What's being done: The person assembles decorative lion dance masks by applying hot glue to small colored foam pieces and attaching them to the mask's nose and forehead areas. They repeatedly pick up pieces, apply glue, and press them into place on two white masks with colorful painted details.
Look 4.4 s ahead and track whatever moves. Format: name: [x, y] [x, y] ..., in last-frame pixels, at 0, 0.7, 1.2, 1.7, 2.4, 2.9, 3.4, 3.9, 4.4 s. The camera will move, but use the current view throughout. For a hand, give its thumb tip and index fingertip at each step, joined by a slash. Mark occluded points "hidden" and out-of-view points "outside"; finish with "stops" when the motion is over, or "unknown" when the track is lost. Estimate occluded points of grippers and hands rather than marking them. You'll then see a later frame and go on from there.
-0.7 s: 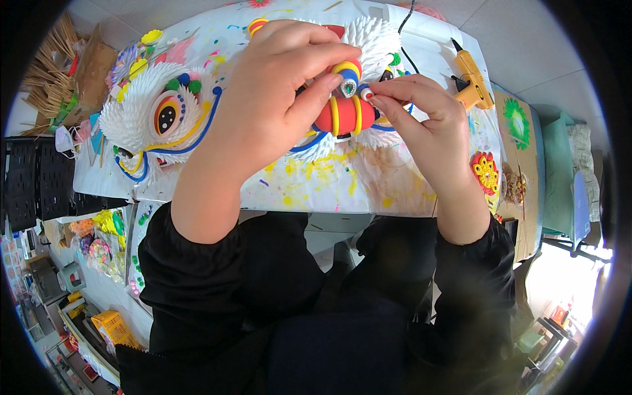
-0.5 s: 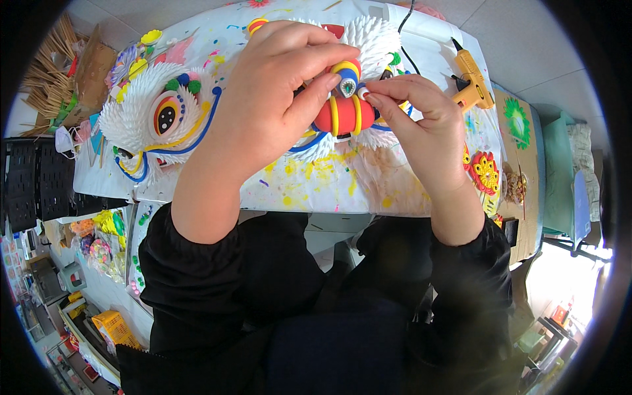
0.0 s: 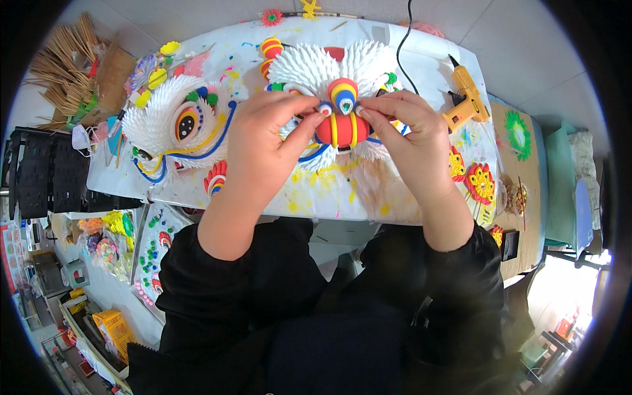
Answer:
left hand: [313, 117]/[312, 102] [319, 117]/[319, 106] [318, 168]/[309, 133] [309, 284]/[276, 251] [303, 284]/[293, 265] [255, 194]/[246, 172] [318, 145]/[308, 124] [320, 141]/[315, 133] [321, 140]/[314, 131]
right hand: [368, 116]/[364, 103] [362, 117]/[362, 105] [461, 163]/[432, 145] [367, 307]/[326, 294] [394, 260]/[385, 263] [424, 172]/[407, 158] [366, 140]/[371, 117] stops

